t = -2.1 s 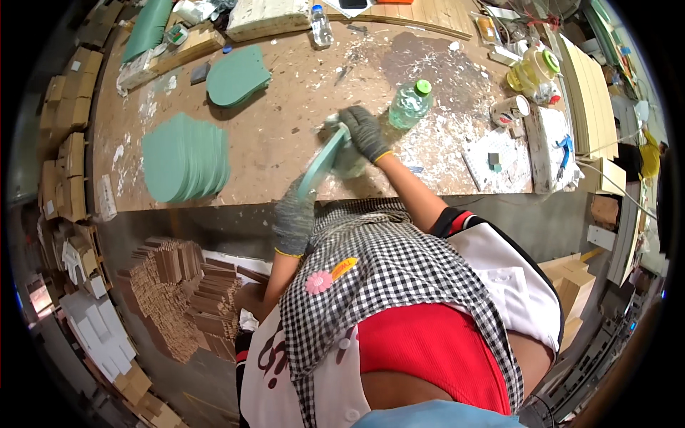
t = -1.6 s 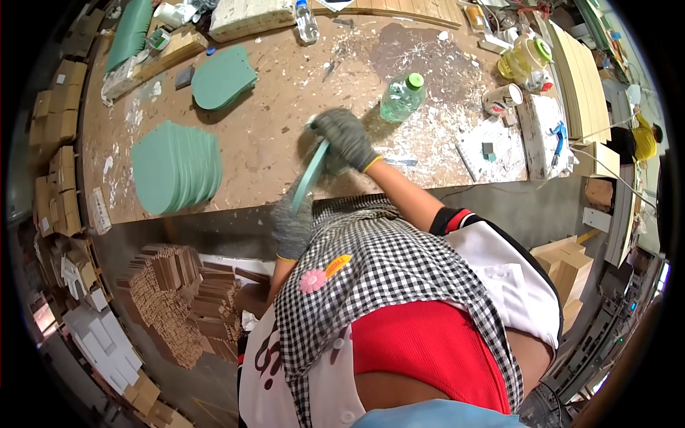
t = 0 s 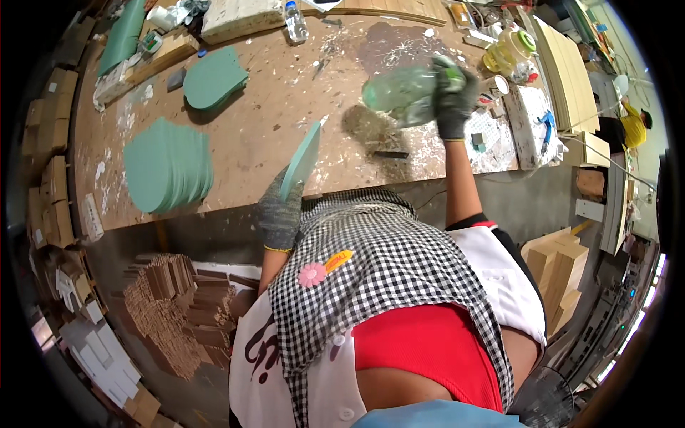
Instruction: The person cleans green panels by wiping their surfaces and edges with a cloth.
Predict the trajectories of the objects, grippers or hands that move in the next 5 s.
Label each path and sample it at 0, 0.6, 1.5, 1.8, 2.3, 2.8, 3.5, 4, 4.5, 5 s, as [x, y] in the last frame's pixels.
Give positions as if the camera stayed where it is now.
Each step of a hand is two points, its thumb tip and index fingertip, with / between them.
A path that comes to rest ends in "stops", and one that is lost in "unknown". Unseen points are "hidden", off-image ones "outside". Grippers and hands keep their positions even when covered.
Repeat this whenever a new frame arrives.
green rounded panel: [301, 160] [307, 169] [295, 167] [302, 167] [296, 169] [294, 174] [305, 142] [299, 171] [293, 202] [293, 201]
stained white cloth: [441, 77] [412, 78] [326, 123] [327, 152] [312, 155] [327, 160] [303, 156] [290, 132] [318, 117] [313, 131]
left hand: [299, 184]/[288, 172] [305, 175]/[292, 158] [296, 189]/[284, 181] [300, 186]/[291, 179] [300, 194]/[288, 180] [298, 199]/[284, 189] [304, 195]/[295, 185] [304, 189]/[291, 174] [302, 199]/[292, 184] [302, 187]/[294, 173]
right hand: [440, 72]/[456, 68] [406, 80]/[414, 68] [318, 126]/[326, 107] [328, 155]/[322, 135] [318, 179]/[295, 154] [323, 138]/[310, 123] [291, 204]/[272, 191] [281, 178]/[273, 170] [282, 177]/[276, 170] [281, 180]/[266, 168]

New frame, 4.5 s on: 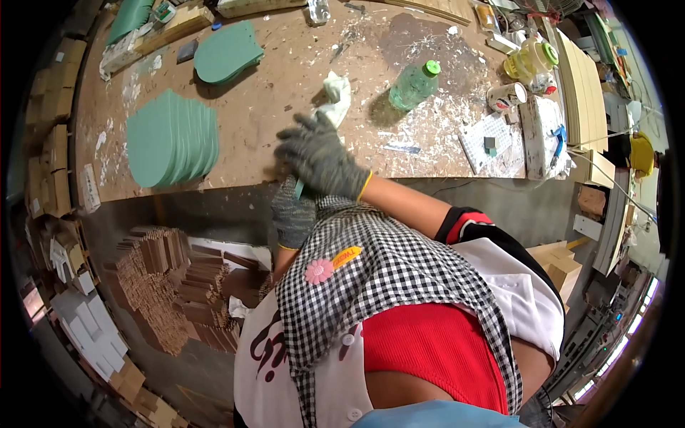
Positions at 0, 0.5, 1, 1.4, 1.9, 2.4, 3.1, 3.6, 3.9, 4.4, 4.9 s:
green rounded panel: [300, 186] [300, 186] [300, 186] [300, 157] [303, 134] [302, 159] [298, 156] [306, 151] [299, 184] [308, 155] [302, 162]
stained white cloth: [334, 102] [329, 119] [342, 118] [337, 120] [288, 153] [310, 149] [317, 124] [332, 116] [314, 99] [345, 138] [361, 93]
left hand: [309, 184]/[300, 168] [311, 172]/[304, 157] [312, 186]/[306, 171] [301, 179]/[291, 170] [303, 169]/[305, 156] [313, 174]/[299, 153] [305, 176]/[292, 158] [308, 176]/[299, 152] [311, 176]/[300, 157] [305, 178]/[298, 159] [298, 185]/[290, 170]
right hand: [291, 160]/[285, 153] [292, 164]/[277, 150] [292, 165]/[279, 151] [351, 90]/[344, 88] [291, 156]/[300, 146] [299, 113]/[310, 116] [316, 94]/[318, 86] [335, 83]/[334, 84] [291, 159]/[278, 153] [325, 100]/[326, 98] [395, 151]/[398, 131]

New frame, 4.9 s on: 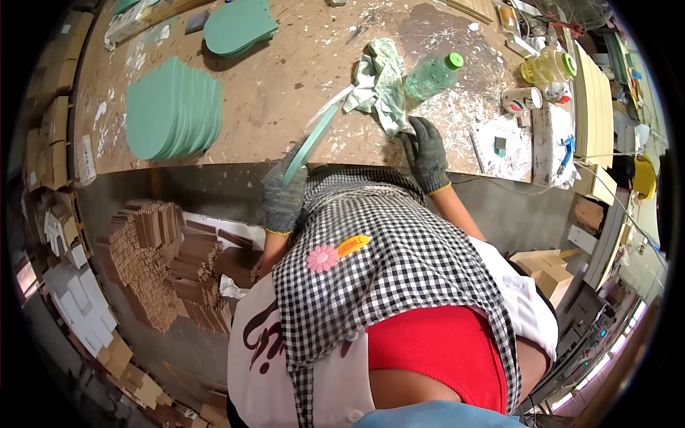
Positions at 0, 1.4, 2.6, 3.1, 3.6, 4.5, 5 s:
right hand: [406, 141]/[411, 121] [360, 110]/[359, 97] [359, 116]/[358, 101] [363, 114]/[362, 99] [358, 114]/[355, 99] [354, 122]/[351, 108] [354, 122]/[353, 104]

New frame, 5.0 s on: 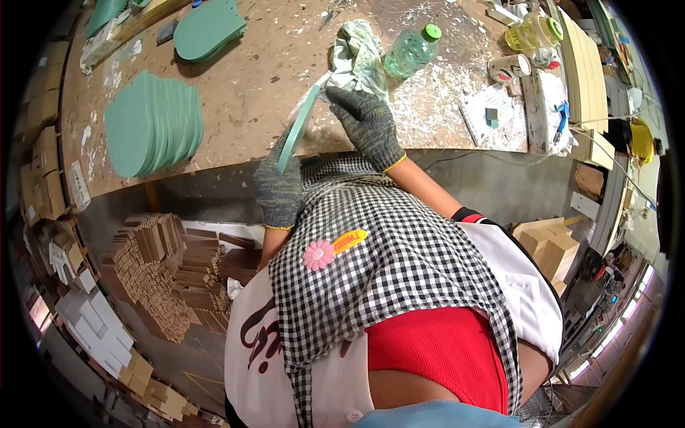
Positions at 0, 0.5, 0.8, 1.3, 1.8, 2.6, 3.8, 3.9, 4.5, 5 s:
green rounded panel: [298, 128] [297, 129] [296, 129] [298, 121] [299, 122] [298, 123] [292, 121] [290, 120] [277, 124] [288, 119]
stained white cloth: [359, 61] [359, 61] [359, 61] [359, 61] [359, 61] [359, 61] [359, 61] [359, 61] [359, 61] [327, 53]
thin metal blade: [322, 97] [312, 114] [307, 124] [298, 121] [300, 122] [295, 127] [285, 142] [290, 124] [419, 109] [425, 114]
left hand: [296, 155]/[285, 141] [296, 157]/[283, 144] [299, 156]/[285, 140] [302, 148]/[289, 134] [302, 150]/[289, 133] [299, 151]/[287, 134] [295, 153]/[280, 137] [295, 151]/[280, 134] [278, 151]/[262, 140] [286, 148]/[272, 134]
right hand: [335, 108]/[331, 89] [329, 122]/[325, 103] [323, 136]/[317, 117] [317, 132]/[311, 112] [319, 132]/[312, 113] [317, 144]/[306, 123] [309, 153]/[296, 129] [307, 138]/[299, 113] [425, 105]/[429, 101] [323, 60]/[324, 51]

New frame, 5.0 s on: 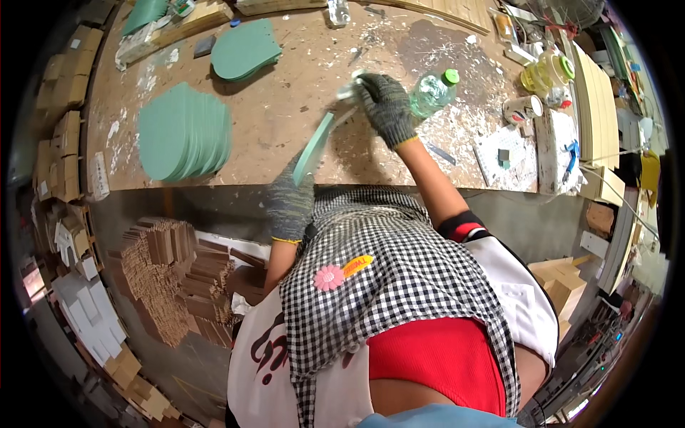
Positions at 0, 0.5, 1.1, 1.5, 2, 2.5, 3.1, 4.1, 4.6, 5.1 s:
green rounded panel: [312, 148] [311, 154] [307, 155] [309, 155] [300, 164] [301, 150] hidden [290, 160] [315, 160] [324, 145]
stained white cloth: [353, 91] [350, 117] [441, 58] [442, 82] [443, 147] [450, 66] [309, 139] [335, 129] [351, 155] [335, 111]
green plastic bottle with green cap: [432, 94] [432, 94] [424, 99] [427, 99] [450, 99] [428, 89] [434, 91] stops
left hand: [309, 175]/[297, 160] [313, 178]/[302, 163] [304, 180]/[294, 164] [303, 180]/[294, 164] [299, 187]/[291, 173] [300, 172]/[287, 158] [303, 174]/[297, 165] [293, 174]/[275, 162] [313, 157]/[304, 119] [324, 150]/[315, 152]
right hand: [349, 95]/[350, 87] [336, 99]/[342, 99] [432, 61]/[448, 49] [427, 77]/[438, 71] [438, 108]/[440, 94] [434, 68]/[446, 57] [293, 156]/[285, 147] [332, 107]/[324, 113] [349, 155]/[331, 135] [314, 120]/[317, 109]

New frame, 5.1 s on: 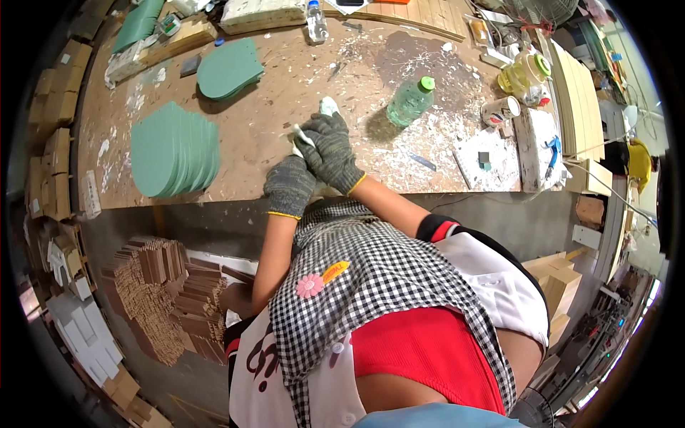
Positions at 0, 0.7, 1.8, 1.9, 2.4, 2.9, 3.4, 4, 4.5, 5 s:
green rounded panel: [307, 159] [317, 142] [317, 148] [314, 147] [306, 154] [312, 127] [316, 134] [285, 173] [287, 173] [282, 176]
stained white cloth: [315, 126] [325, 150] [328, 151] [326, 151] [325, 138] [288, 171] [290, 188] [436, 58] [420, 83] [455, 113]
green plastic bottle with green cap: [410, 102] [410, 102] [410, 102] [410, 102] [410, 102] [410, 102] [410, 102] [410, 100] [409, 105] [426, 84]
left hand: [307, 164]/[298, 167] [312, 160]/[305, 159] [318, 152]/[311, 142] [315, 154]/[310, 144] [308, 160]/[299, 147] [305, 185]/[293, 163] [302, 188]/[289, 179] [277, 189]/[266, 173] [244, 190]/[265, 169] [258, 186]/[267, 176]
right hand: [295, 136]/[298, 125] [319, 113]/[309, 110] [327, 108]/[312, 120] [323, 110]/[309, 119] [323, 106]/[312, 111] [270, 185]/[258, 165] [282, 205]/[268, 185] [430, 74]/[435, 63] [425, 88]/[429, 74] [449, 101]/[450, 94]

